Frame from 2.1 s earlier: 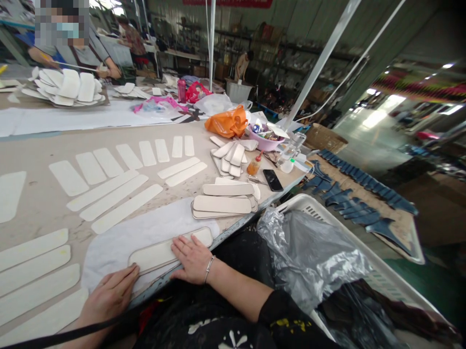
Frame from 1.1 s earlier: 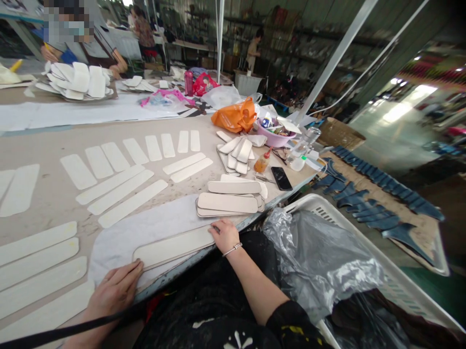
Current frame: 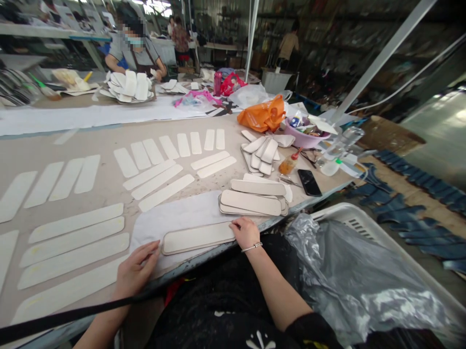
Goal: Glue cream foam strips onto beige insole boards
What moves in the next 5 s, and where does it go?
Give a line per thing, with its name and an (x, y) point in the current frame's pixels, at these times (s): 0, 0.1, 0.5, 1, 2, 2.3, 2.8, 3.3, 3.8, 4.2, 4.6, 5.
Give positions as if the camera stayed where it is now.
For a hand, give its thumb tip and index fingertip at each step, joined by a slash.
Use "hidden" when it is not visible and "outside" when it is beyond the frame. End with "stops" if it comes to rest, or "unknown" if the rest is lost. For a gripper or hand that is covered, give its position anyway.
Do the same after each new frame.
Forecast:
left hand: (158, 253)/(159, 245) (159, 249)/(161, 238) (191, 254)/(193, 231) (186, 255)/(189, 232) (187, 254)/(190, 232) (186, 254)/(190, 231) (187, 247)/(189, 225) (194, 259)/(197, 236) (184, 262)/(186, 238) (184, 262)/(187, 238) (184, 261)/(186, 237) (170, 253)/(173, 245)
right hand: (232, 224)/(232, 225) (232, 224)/(231, 225) (232, 225)/(231, 225) (234, 223)/(233, 220) (200, 258)/(205, 233) (207, 252)/(213, 227) (216, 247)/(222, 225) (216, 246)/(222, 225) (212, 248)/(219, 224) (191, 265)/(195, 236) (222, 240)/(226, 226) (224, 230)/(225, 228)

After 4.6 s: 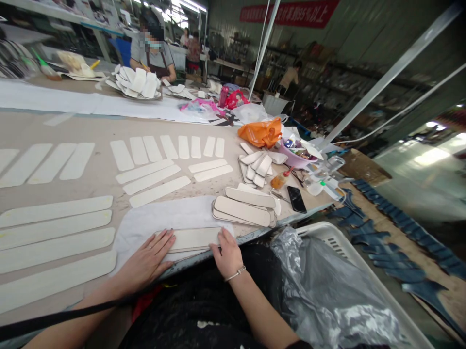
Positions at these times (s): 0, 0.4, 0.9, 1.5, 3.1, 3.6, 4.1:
cream foam strip: (194, 238) (189, 241) (178, 243) (179, 241) hidden hidden (259, 194)
beige insole board: (194, 248) (187, 253) (168, 259) (166, 257) hidden hidden hidden
beige insole board: (250, 198) (250, 198) (250, 198) (250, 198) hidden hidden (184, 247)
left hand: (170, 264)/(176, 239) (159, 252)/(162, 245) (167, 235)/(170, 229) (166, 232)/(171, 227) unknown
right hand: (212, 244)/(217, 232) (215, 234)/(216, 233) (207, 255)/(210, 252) (203, 257)/(201, 258) unknown

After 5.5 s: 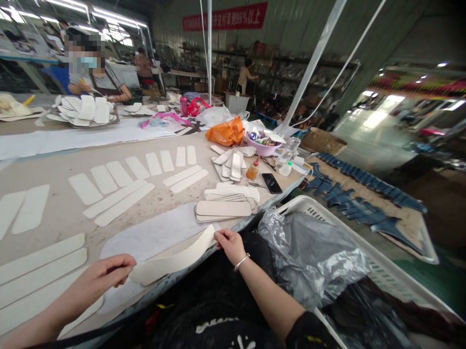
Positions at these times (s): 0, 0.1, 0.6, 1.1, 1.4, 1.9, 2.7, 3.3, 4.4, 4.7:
cream foam strip: (173, 262) (179, 254) (180, 255) (180, 253) (179, 254) (179, 254) (178, 252) stops
right hand: (216, 233)/(214, 238) (220, 235)/(219, 241) (216, 237)/(216, 241) (215, 238)/(217, 242) (215, 238)/(217, 242) (215, 239)/(216, 242) (215, 239)/(217, 243) (215, 239)/(217, 242) (214, 237)/(220, 240) (219, 227)/(217, 221)

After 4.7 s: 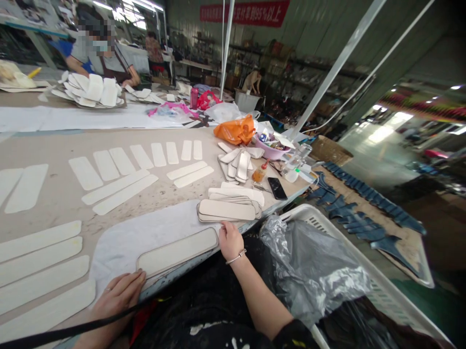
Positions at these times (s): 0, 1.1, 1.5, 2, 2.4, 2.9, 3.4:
cream foam strip: (178, 251) (177, 251) (177, 251) (177, 251) (177, 251) (211, 194) (241, 190)
beige insole board: (180, 261) (180, 261) (180, 261) (180, 261) (180, 261) (210, 200) hidden
left hand: (133, 291)/(149, 281) (170, 274)/(173, 254) (164, 280)/(164, 253) unknown
right hand: (223, 229)/(221, 222) (202, 253)/(206, 231) (202, 253)/(206, 232) (190, 266)/(191, 238) (210, 242)/(215, 223) (237, 188)/(237, 193) (230, 219)/(228, 206)

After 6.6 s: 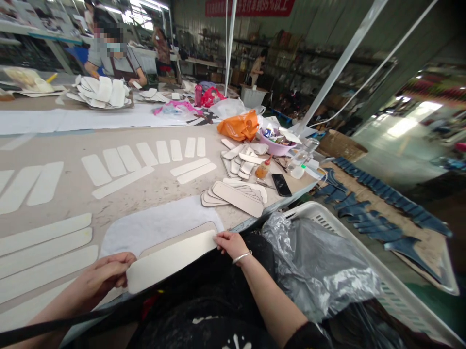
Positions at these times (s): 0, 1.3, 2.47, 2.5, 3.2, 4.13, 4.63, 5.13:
cream foam strip: (173, 260) (180, 245) stops
left hand: (130, 263)/(121, 279) (145, 255)/(140, 259) (139, 276)/(148, 265) stops
right hand: (214, 238)/(214, 241) (213, 230)/(216, 235) (212, 230)/(215, 235) (212, 230)/(215, 235) (214, 229)/(216, 235) (217, 221)/(222, 230) unknown

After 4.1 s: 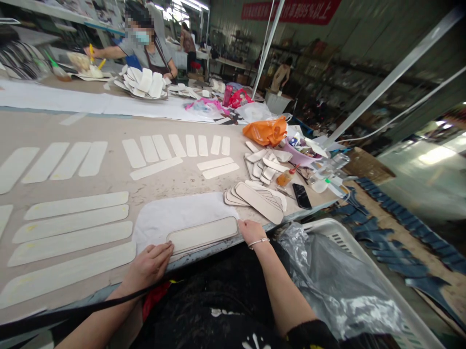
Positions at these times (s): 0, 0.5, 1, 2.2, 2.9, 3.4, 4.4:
cream foam strip: (203, 234) (206, 233) (206, 233) (206, 233) (206, 233) (255, 164) (268, 194)
beige insole board: (204, 242) (204, 242) (204, 242) (204, 242) (204, 242) (255, 168) hidden
beige insole board: (259, 203) (259, 203) (259, 203) (259, 203) (259, 203) (259, 203) (208, 226)
left hand: (167, 256)/(173, 248) (167, 256)/(175, 248) (167, 257)/(174, 249) (194, 253)/(198, 235) (183, 256)/(185, 236) (174, 253)/(175, 235) (127, 264)/(125, 269)

